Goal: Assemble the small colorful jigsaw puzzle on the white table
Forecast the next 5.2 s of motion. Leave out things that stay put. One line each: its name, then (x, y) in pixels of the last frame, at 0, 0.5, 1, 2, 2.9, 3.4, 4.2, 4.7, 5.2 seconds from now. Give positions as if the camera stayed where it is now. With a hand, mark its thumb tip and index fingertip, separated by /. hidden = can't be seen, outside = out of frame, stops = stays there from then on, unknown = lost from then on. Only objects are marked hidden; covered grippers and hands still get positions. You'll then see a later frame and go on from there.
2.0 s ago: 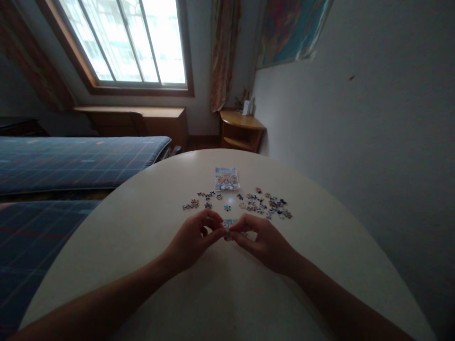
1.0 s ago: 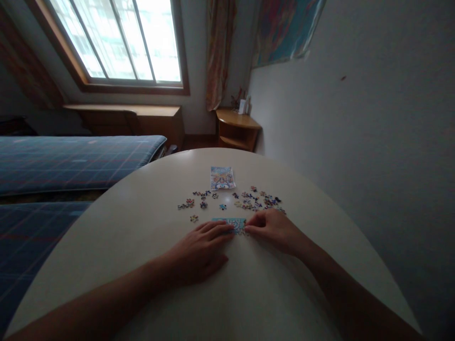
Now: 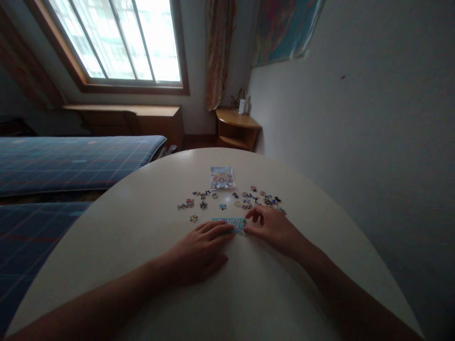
left hand: (223, 258)/(237, 238) (223, 259)/(238, 238) (223, 260)/(240, 241) (206, 227)/(214, 212) (200, 215)/(208, 205) (198, 207)/(201, 204) stops
right hand: (247, 227)/(247, 221) (249, 209)/(246, 199) (252, 206)/(248, 205) (253, 205)/(249, 196) (260, 198)/(257, 194) (259, 199)/(257, 195) (259, 199)/(257, 195) (260, 197)/(257, 194) (270, 192)/(264, 191)

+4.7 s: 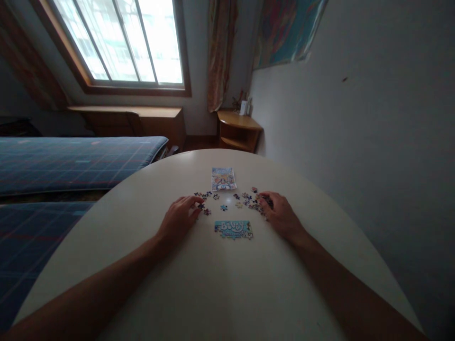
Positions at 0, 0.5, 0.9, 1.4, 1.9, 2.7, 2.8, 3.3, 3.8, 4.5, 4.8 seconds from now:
small gray multicolored puzzle piece: hidden hidden hidden hidden hidden (280, 214) (280, 214) (280, 212) (285, 206) hidden hidden
left hand: (197, 208)/(203, 203) (198, 209)/(203, 204) (202, 212)/(204, 210) (203, 214)/(207, 215) stops
right hand: (261, 199)/(259, 196) (272, 193)/(265, 193) (275, 202)/(267, 197) (266, 201)/(265, 197) (265, 201)/(263, 198) (278, 196)/(272, 192) (278, 195)/(272, 191) (279, 213)/(274, 202) (285, 206)/(282, 205) (281, 207)/(278, 208) (276, 202)/(272, 195)

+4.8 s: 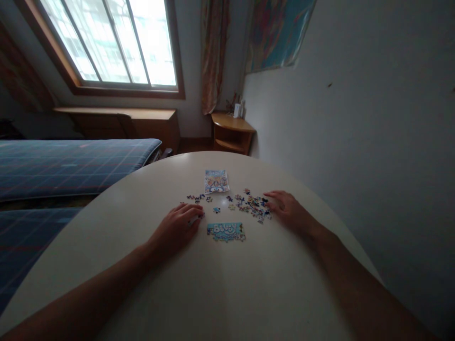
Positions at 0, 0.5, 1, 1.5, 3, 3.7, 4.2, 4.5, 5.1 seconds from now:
small reddish brown puzzle piece: hidden hidden (176, 209) (176, 209) (179, 199) hidden hidden hidden hidden
left hand: (198, 219)/(203, 216) (199, 219)/(204, 217) (176, 207)/(175, 195) (173, 211)/(174, 211) (179, 200)/(181, 201) (186, 206)/(186, 200) stops
right hand: (268, 203)/(264, 196) (248, 212)/(243, 197) (252, 213)/(247, 200) (252, 213)/(248, 199) (252, 212)/(248, 200) stops

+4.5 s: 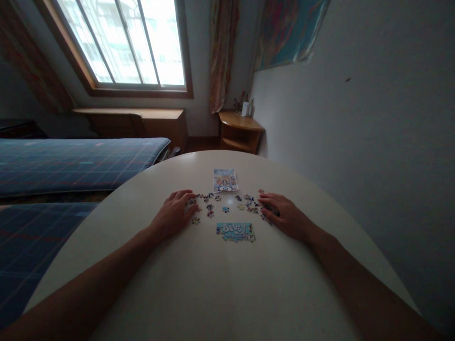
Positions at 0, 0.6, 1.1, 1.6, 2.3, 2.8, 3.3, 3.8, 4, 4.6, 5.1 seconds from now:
small greenish multicolored puzzle piece: hidden hidden hidden hidden hidden (256, 214) (263, 243) (216, 255) (217, 253) (220, 254) (221, 250)
left hand: (196, 205)/(196, 198) (196, 205)/(196, 198) (207, 221)/(217, 217) (206, 216)/(212, 210) (205, 216)/(210, 210) (206, 215)/(211, 210) (209, 236)/(221, 236) (211, 238)/(221, 232) (213, 252)/(216, 241) (215, 250)/(221, 241) (219, 253)/(218, 247)
right hand: (263, 211)/(257, 202) (263, 211)/(257, 202) (263, 211)/(257, 202) (263, 209)/(257, 202) (261, 215)/(250, 209) (261, 221)/(253, 218) (264, 240)/(262, 248) (220, 257)/(224, 256) (222, 253)/(224, 250) (237, 244)/(232, 238) (236, 245)/(229, 238)

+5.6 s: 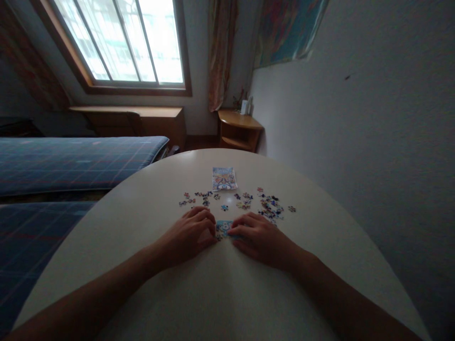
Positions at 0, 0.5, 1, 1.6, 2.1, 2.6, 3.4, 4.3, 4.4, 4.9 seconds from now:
small dark blue puzzle piece: hidden hidden hidden hidden hidden (263, 201) (223, 225) (221, 229) stops
left hand: (215, 240)/(215, 238) (219, 242)/(216, 240) (218, 246)/(217, 243) (217, 242)/(218, 238) (217, 240)/(223, 233) (219, 234)/(224, 230) (215, 223)/(220, 225) (217, 228)/(221, 231) stops
right hand: (235, 242)/(229, 235) (234, 242)/(228, 235) (234, 242)/(228, 232) (282, 208)/(279, 206) (281, 213)/(280, 209) (265, 205)/(263, 203) (231, 239)/(229, 234) (231, 250)/(224, 247) stops

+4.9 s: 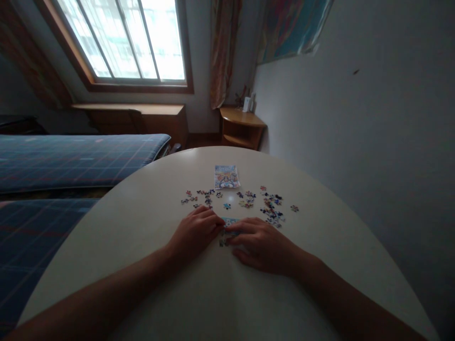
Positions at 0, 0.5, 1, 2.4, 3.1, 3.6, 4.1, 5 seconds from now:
left hand: (221, 226)/(223, 228) (218, 229)/(224, 224) (222, 234)/(225, 230) (223, 252)/(229, 238) (225, 245)/(228, 238) (225, 241)/(226, 240) (225, 237)/(222, 235) (222, 233)/(223, 234)
right hand: (236, 252)/(228, 247) (237, 254)/(228, 247) (238, 255)/(228, 247) (235, 252)/(232, 248) (234, 244)/(233, 243) (248, 242)/(244, 236) (266, 212)/(258, 211) (279, 207)/(282, 211)

